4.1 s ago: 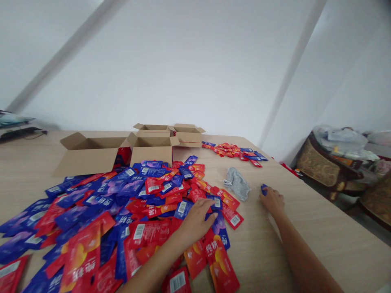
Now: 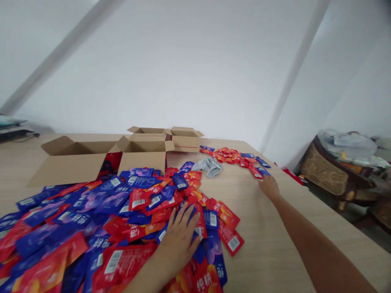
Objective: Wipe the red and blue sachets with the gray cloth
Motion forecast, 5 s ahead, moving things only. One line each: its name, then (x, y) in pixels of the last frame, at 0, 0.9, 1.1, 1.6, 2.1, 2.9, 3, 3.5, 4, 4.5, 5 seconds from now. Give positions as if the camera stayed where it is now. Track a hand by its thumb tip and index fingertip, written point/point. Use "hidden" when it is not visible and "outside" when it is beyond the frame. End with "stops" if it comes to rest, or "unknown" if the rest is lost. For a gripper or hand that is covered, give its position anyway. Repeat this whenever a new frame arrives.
gray cloth: (208, 167) (208, 167) (208, 167) (203, 166) (223, 182) (210, 220) (199, 232) (190, 218) (229, 179) (259, 186) (230, 188)
red sachet: (256, 173) (245, 176) (199, 195) (180, 208) (183, 211) (183, 215) (186, 227) (173, 224) (179, 218) hidden hidden
blue sachet: (263, 172) (263, 191) (263, 191) (263, 191) (263, 191) (263, 191) (263, 191) (263, 191) (263, 191) (254, 181) (215, 184)
left hand: (197, 236)/(201, 215) (201, 230)/(201, 207) (195, 214)/(200, 205) (183, 206)/(186, 204) (183, 209)/(184, 203) (177, 206)/(181, 202) (184, 210)/(186, 205) (170, 199)/(183, 201) (182, 223)/(181, 199) (185, 231)/(183, 205) (185, 208)/(187, 195)
right hand: (259, 181)/(264, 176) (251, 177)/(248, 181) (211, 194)/(207, 203) (205, 166)/(208, 161) (225, 179)/(225, 180) (212, 218)/(209, 217) (202, 224)/(198, 222) (192, 213)/(186, 213) (230, 176)/(227, 177) (256, 183)/(260, 185) (231, 184)/(229, 182)

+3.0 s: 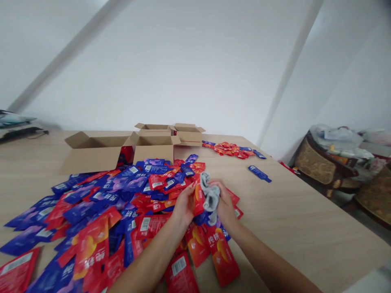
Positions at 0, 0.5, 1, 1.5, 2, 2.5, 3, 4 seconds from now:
gray cloth: (210, 198) (201, 193) (230, 167) (255, 172) (231, 172) (186, 190) (219, 165) (201, 180)
red sachet: (199, 198) (190, 194) (191, 194) hidden hidden hidden hidden hidden
blue sachet: (259, 173) (259, 173) (259, 173) (251, 167) (220, 166) (213, 172) (202, 182) (200, 197)
left hand: (196, 186)/(198, 182) (186, 176)/(196, 178) (194, 197)/(192, 180) (196, 204)/(193, 185) (198, 183)/(198, 175) (188, 177)/(196, 185) (197, 182)/(203, 181) (196, 182)/(207, 182)
right hand: (212, 192)/(209, 191) (202, 189)/(198, 189) (231, 164)/(228, 165) (253, 170)/(257, 171) (232, 168)/(231, 167) (195, 192)/(187, 188) (215, 166)/(214, 165) (207, 181)/(202, 175)

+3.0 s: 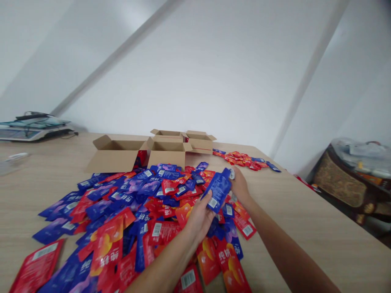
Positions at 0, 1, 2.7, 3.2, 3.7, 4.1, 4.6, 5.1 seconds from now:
gray cloth: (232, 175) (214, 189) hidden (205, 191) (206, 193) (208, 192) (222, 205) (218, 197)
blue sachet: (218, 190) (216, 207) hidden hidden hidden hidden hidden hidden
red sachet: hidden hidden hidden hidden hidden (250, 178) (255, 194) (233, 191)
red sachet: hidden hidden hidden hidden hidden (263, 180) (272, 194) (279, 200)
red sachet: hidden hidden hidden hidden hidden (258, 182) (264, 196) (272, 204)
left hand: (211, 191)/(216, 190) (209, 190)/(219, 191) (196, 184)/(197, 180) (206, 191)/(203, 188) (205, 189)/(202, 190) (207, 190)/(205, 189) (220, 199)/(219, 197) (224, 207)/(221, 193)
right hand: (227, 175)/(226, 175) (219, 190)/(214, 184) unknown

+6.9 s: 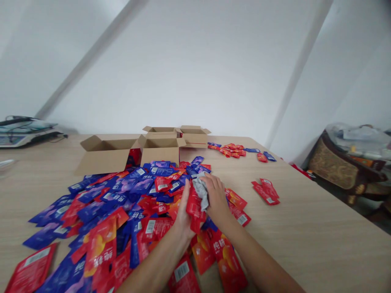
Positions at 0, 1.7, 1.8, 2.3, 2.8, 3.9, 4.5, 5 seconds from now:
gray cloth: (202, 189) (246, 210) (232, 205) (215, 187) (198, 218) (271, 202) (223, 189) (205, 177)
red sachet: (195, 209) (177, 198) stops
red sachet: (269, 189) (216, 196) (207, 198) (211, 202) (193, 187) hidden hidden hidden
red sachet: (263, 194) (263, 194) (263, 194) (263, 194) (263, 194) (257, 179) (207, 195) (202, 199)
left hand: (195, 186)/(212, 194) (209, 189)/(215, 186) (207, 190)/(212, 187) (208, 192)/(215, 191) (191, 187)/(203, 194) (198, 192)/(195, 177) (210, 192)/(216, 190) (202, 186)/(207, 184)
right hand: (204, 192)/(198, 180) (222, 186)/(222, 186) (218, 181)/(218, 180) (215, 174)/(213, 170) (196, 201)/(195, 196) (263, 184)/(264, 185) (218, 176)/(209, 169) (205, 179)/(202, 173)

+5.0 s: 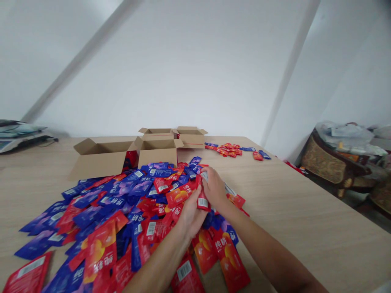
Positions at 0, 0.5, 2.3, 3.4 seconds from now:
gray cloth: (205, 176) (202, 199) (242, 176) (242, 176)
red sachet: (203, 198) hidden hidden (182, 191)
red sachet: hidden hidden (229, 160) (210, 189)
red sachet: hidden hidden (222, 156) (223, 173)
red sachet: hidden hidden (235, 159) (242, 179)
right hand: (205, 179)/(202, 173) (202, 195)/(199, 189) (225, 166)/(226, 161) (213, 189)/(214, 177)

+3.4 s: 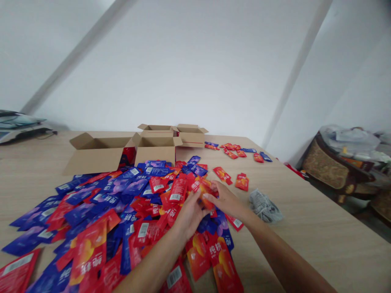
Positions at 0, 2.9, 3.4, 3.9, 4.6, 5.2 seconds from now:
gray cloth: (265, 207) (189, 216) (190, 216) (197, 198) (234, 192) (230, 184)
red sachet: (206, 192) hidden hidden hidden (179, 193) (179, 193)
left hand: (202, 190)/(203, 186) (193, 197)/(198, 193) unknown
right hand: (209, 191)/(211, 178) (189, 208)/(188, 209) (189, 208)/(188, 209) (197, 197)/(194, 196) (228, 183)/(229, 182) (225, 173)/(225, 172)

